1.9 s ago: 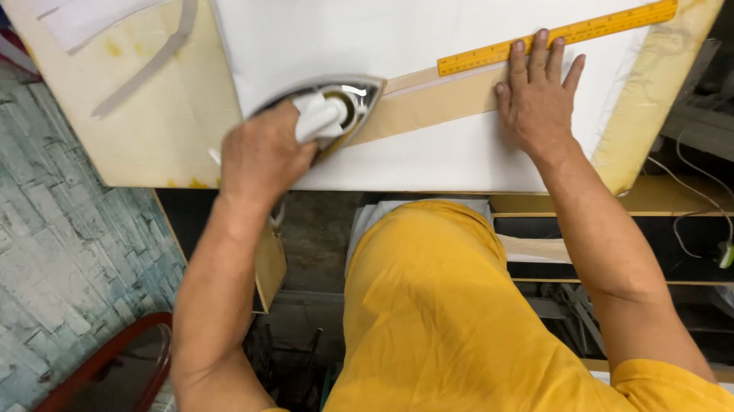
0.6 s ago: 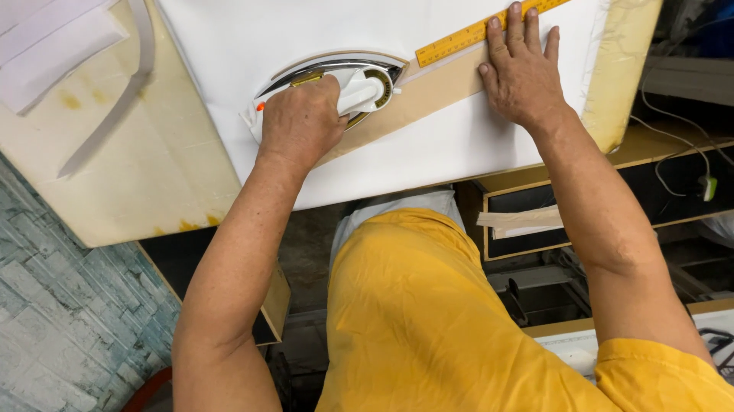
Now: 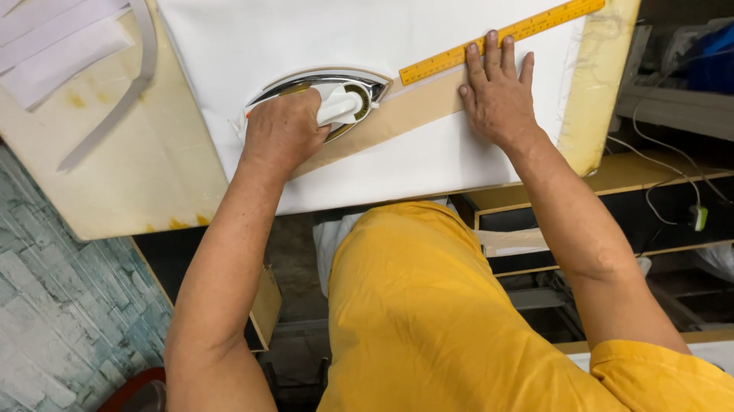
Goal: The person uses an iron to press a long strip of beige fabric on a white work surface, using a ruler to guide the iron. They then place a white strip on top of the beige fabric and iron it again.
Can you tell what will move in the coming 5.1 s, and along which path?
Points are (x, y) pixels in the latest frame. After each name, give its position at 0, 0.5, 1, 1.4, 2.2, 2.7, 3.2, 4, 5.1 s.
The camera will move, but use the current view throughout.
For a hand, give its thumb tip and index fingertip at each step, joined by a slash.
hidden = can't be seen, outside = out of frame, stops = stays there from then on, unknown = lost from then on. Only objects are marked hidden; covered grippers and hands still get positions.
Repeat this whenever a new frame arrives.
white and chrome clothes iron: (315, 110) (316, 115) (309, 126) (298, 145) (219, 143) (257, 111) (266, 126) (268, 129) (268, 133)
yellow ruler: (502, 38) (502, 37) (466, 48) (444, 59) (443, 63) (443, 61) (443, 61) (438, 63) (437, 65)
left hand: (317, 123)/(304, 120) (327, 133)/(307, 127) (325, 149)/(304, 140) (317, 168)/(292, 166) (225, 161)/(201, 148) (263, 129)/(244, 122) (273, 145)/(253, 139) (279, 148)/(256, 142) (279, 152)/(258, 146)
right hand: (463, 85)/(472, 44) (466, 77)/(478, 37) (426, 84)/(441, 47) (407, 99)/(416, 61) (405, 107)/(413, 67) stops

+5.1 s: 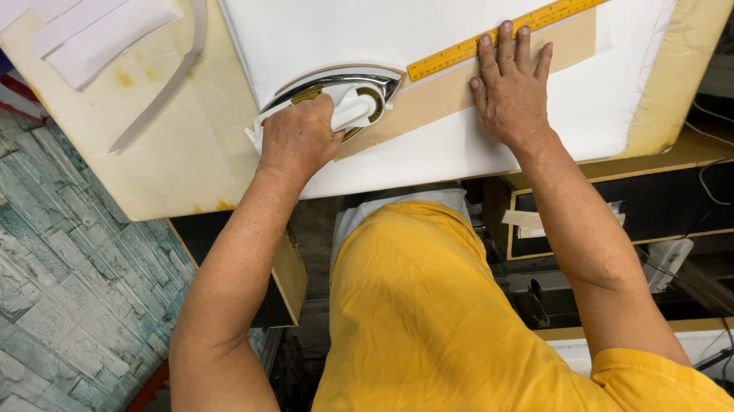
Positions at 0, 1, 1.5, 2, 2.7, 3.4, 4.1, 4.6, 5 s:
white and chrome clothes iron: (328, 110) (328, 127) (314, 142) (285, 166) (219, 218) (128, 193) (147, 200) (159, 197) (159, 197)
yellow ruler: (516, 30) (513, 35) (484, 44) (434, 58) (392, 83) (396, 86) (389, 88) (397, 81) (405, 78)
left hand: (338, 130)/(318, 124) (334, 132)/(318, 129) (333, 152)/(314, 144) (325, 176)/(300, 174) (263, 219)/(240, 225) (155, 203)/(139, 203) (179, 211)/(173, 205) (242, 223)/(238, 217) (326, 202)/(320, 191)
right hand: (476, 79)/(485, 35) (475, 78)/(484, 36) (444, 81)/(458, 39) (401, 99)/(408, 60) (363, 123)/(368, 87) (368, 129)/(373, 88) (361, 128)/(366, 88) (363, 126)/(368, 88) (377, 126)/(374, 87)

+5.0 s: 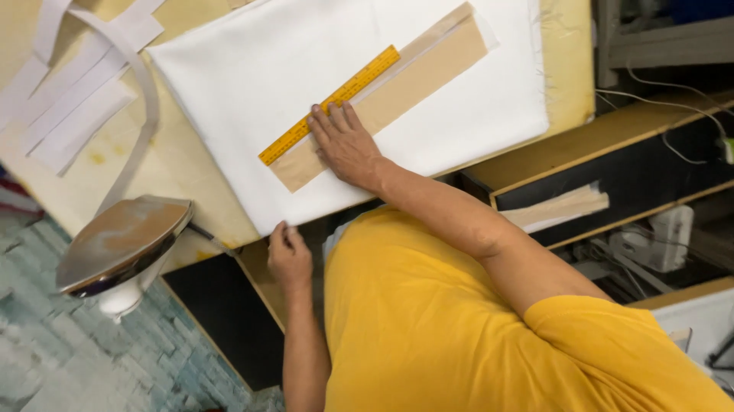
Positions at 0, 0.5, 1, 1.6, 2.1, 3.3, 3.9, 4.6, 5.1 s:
yellow ruler: (329, 105) (312, 117) (302, 123) (302, 124) (311, 114) (478, 36) (534, 36) stops
long beige fabric strip: (384, 97) (384, 97) (384, 97) (384, 97) (384, 97) (389, 95) (388, 89) (347, 100) (361, 51)
left hand: (290, 231)/(283, 222) (298, 202)/(287, 190) (292, 193)/(282, 180) (288, 182)/(281, 168) (286, 175)/(274, 159) (288, 154)/(274, 139) (291, 152)/(289, 154) (286, 160)/(204, 149) (352, 128)/(353, 125)
right hand: (319, 152)/(308, 119) (322, 152)/(309, 117) (320, 151)/(309, 118) (318, 146)/(310, 115) (329, 135)/(319, 103) (512, 51)/(515, 50) (479, 53)/(485, 58) (328, 108)/(338, 115) (396, 37)/(374, 27)

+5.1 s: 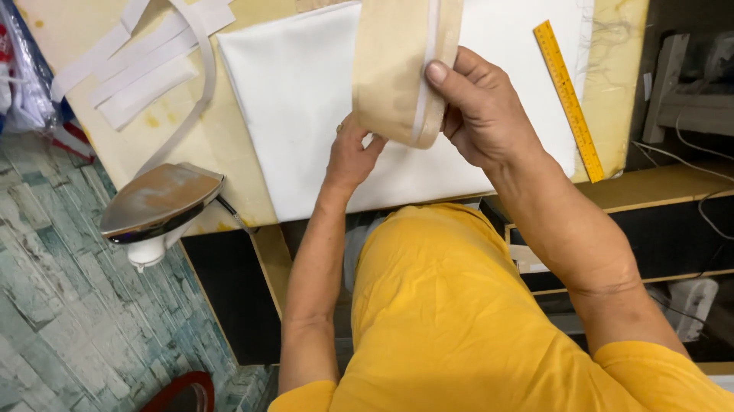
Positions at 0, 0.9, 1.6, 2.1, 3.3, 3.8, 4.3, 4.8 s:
long beige fabric strip: (401, 71) (426, 83) (368, 107) (369, 114) (375, 120) (378, 121) (376, 123) (370, 125)
left hand: (381, 137)/(382, 134) (318, 134)/(320, 130) (307, 140)/(303, 138) (310, 143)/(312, 148) (318, 165)/(324, 145) (330, 173)/(323, 146) (330, 185)/(322, 161) (273, 221)/(261, 205)
right hand: (432, 69)/(415, 55) (487, 95)/(501, 73) (330, 179)/(325, 152) (323, 183)/(318, 152) (342, 153)/(326, 143) (342, 161)/(333, 148) (331, 179)/(324, 153) (331, 182)/(322, 155)

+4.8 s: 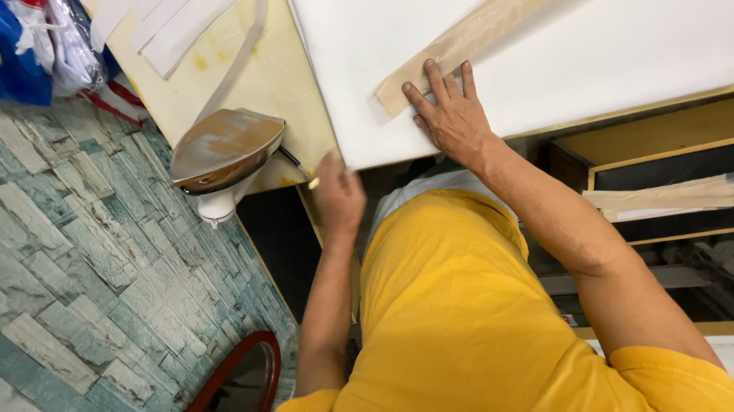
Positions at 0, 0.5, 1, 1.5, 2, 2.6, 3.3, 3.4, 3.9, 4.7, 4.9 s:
white and chrome clothes iron: (226, 158) (228, 151) (354, 80) (356, 78) (361, 77) (362, 77) (366, 74) (370, 69) (380, 61) (381, 63) (384, 56)
long beige fabric strip: (464, 39) (469, 43) (467, 41) (474, 34) (471, 38) (474, 24) (479, 26) (479, 27) (483, 25) (472, 30) (471, 31)
left hand: (349, 171)/(334, 152) (236, 177)/(237, 174) (329, 106)/(316, 101) (332, 97)/(322, 98) (335, 91)/(327, 89) (333, 90)/(326, 92) (338, 91)/(331, 91) (341, 89)/(333, 90) (351, 77)/(346, 78) stops
right hand: (415, 118)/(405, 84) (418, 119)/(407, 85) (417, 121)/(406, 86) (418, 119)/(408, 84) (418, 119)/(406, 85) (456, 56)/(440, 43) (458, 62)/(446, 53) (458, 63)/(445, 53) (457, 63)/(445, 54) (489, 35)/(477, 30) (486, 32)/(478, 28)

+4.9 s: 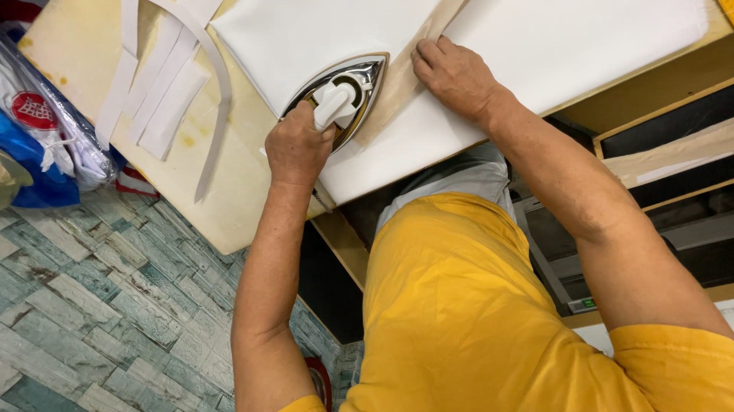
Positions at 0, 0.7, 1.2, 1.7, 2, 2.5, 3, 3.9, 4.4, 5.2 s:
white and chrome clothes iron: (336, 103) (343, 96) (347, 92) (351, 92) (352, 90) (353, 90) (354, 84) (357, 72) (363, 61) (372, 48)
long beige fabric strip: (413, 57) (418, 49) (421, 42) (438, 34) (434, 33) (431, 39) (429, 45) (435, 36) (436, 33) (433, 42)
left hand: (317, 125)/(309, 128) (356, 101)/(320, 114) (362, 97)/(326, 111) (365, 100)/(327, 113) (363, 99)/(327, 110) (365, 97)/(326, 109) (371, 92)/(330, 103) (372, 84)/(331, 92) (375, 74)/(333, 78) (384, 62)/(340, 63)
right hand: (427, 55)/(418, 53) (426, 58)/(416, 53) (427, 58)/(416, 51) (463, 67)/(475, 39) (432, 7)/(436, 18) (445, 20)/(453, 28) (443, 20)/(453, 32) (447, 20)/(454, 28) (442, 21)/(455, 36) (446, 23)/(458, 37)

